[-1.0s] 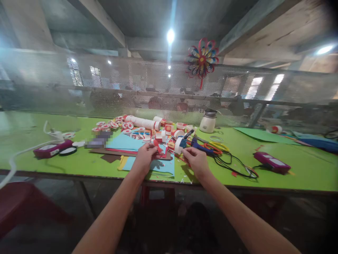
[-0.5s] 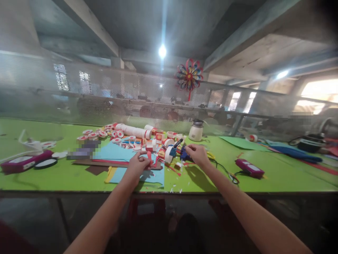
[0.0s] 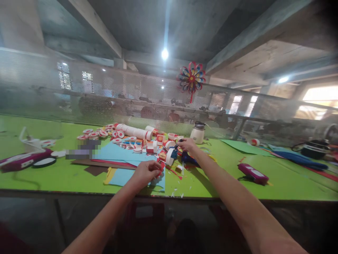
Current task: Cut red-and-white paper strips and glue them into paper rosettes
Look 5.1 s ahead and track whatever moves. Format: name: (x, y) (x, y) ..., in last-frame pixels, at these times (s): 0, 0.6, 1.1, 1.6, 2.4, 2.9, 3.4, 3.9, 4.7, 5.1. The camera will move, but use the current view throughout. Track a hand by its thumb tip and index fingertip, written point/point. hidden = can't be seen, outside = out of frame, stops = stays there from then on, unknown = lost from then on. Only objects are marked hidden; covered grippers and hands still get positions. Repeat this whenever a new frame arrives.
blue pen with black cap: (178, 144) (176, 141) (176, 142) (188, 135) (173, 166) (171, 168) stops
narrow red paper strip: (161, 168) (161, 171) (161, 177) (161, 185) (158, 179) stops
left hand: (161, 171)/(161, 170) (159, 175)/(166, 173) (160, 176)/(164, 180) (158, 187)/(159, 190) (161, 191)/(164, 187) stops
right hand: (176, 141)/(176, 141) (174, 136)/(175, 140) (172, 141)/(175, 145) (193, 127)/(192, 133) (173, 160)/(174, 165) (169, 163)/(171, 167) (168, 164)/(170, 168) stops

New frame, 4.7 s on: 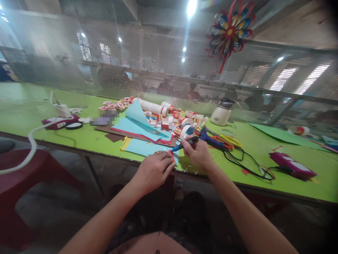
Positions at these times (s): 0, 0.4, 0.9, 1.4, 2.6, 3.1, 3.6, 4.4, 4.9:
right hand: (182, 141)/(184, 146) (182, 141)/(184, 147) (183, 142)/(184, 147) (189, 138)/(190, 144) (183, 140)/(185, 147) (181, 141)/(184, 148) (180, 140)/(185, 149) (180, 138)/(184, 147) (180, 137)/(185, 150)

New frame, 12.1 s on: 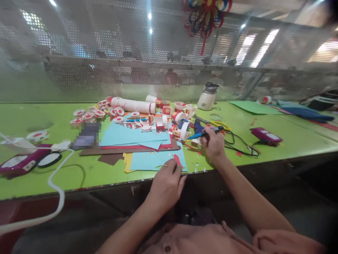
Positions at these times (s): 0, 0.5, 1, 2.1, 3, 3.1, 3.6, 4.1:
blue pen with black cap: (203, 133) (220, 117) (214, 116) (194, 108) (191, 121) stops
left hand: (184, 176)/(183, 169) (185, 177)/(185, 170) (185, 177)/(188, 168) (184, 173)/(187, 168) (183, 174)/(185, 168) (183, 174)/(186, 169) (183, 174)/(183, 169) (178, 170)/(180, 172)
right hand: (205, 127)/(206, 133) (220, 115)/(221, 118) (215, 118)/(210, 115) (193, 101)/(195, 106) (182, 128)/(188, 136) (182, 129)/(188, 137) (184, 130)/(185, 134) (178, 165)/(179, 158)

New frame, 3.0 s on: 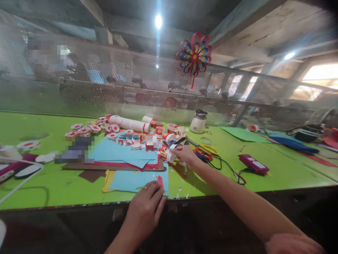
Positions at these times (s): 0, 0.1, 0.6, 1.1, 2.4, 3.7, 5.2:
narrow red paper strip: (160, 182) (160, 182) (160, 184) (160, 183) (160, 184) (156, 171) (161, 164)
left hand: (163, 198)/(167, 191) (163, 199)/(167, 192) (163, 199)/(165, 193) (158, 192)/(160, 196) (158, 188)/(160, 180) (153, 184)/(154, 177) (165, 165)/(162, 166)
right hand: (169, 149)/(174, 157) (168, 150)/(173, 158) (170, 151)/(171, 155) (161, 188)/(164, 180) (162, 186)/(158, 180) (165, 179)/(167, 180) (166, 173)/(164, 172)

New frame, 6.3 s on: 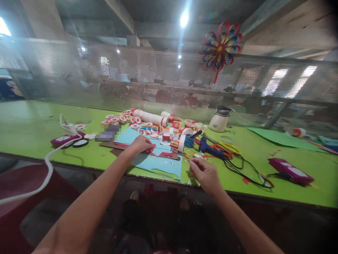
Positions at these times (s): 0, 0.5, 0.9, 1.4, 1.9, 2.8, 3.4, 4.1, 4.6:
paper model with white round base: (178, 143) (178, 143) (180, 143) (206, 132) (196, 142) (191, 143) (184, 146) (185, 149) (185, 149)
wide red paper piece: hidden (166, 143) (166, 143) (166, 143) (166, 143) (167, 148) (169, 140) (194, 176) (184, 181)
left hand: (155, 147)/(153, 149) (149, 141)/(146, 146) (149, 140)/(145, 146) (151, 138)/(149, 143) (145, 134)/(145, 137) (166, 143)/(168, 145) (171, 139)/(167, 139) (198, 174)/(196, 174) (187, 178)/(187, 181)
right hand: (190, 161)/(188, 164) (193, 156)/(190, 159) (179, 147)/(182, 152) (204, 140)/(203, 143) (196, 151)/(195, 154) (192, 149)/(191, 154) (191, 148)/(190, 150) (196, 163)/(196, 172) (208, 160)/(204, 167)

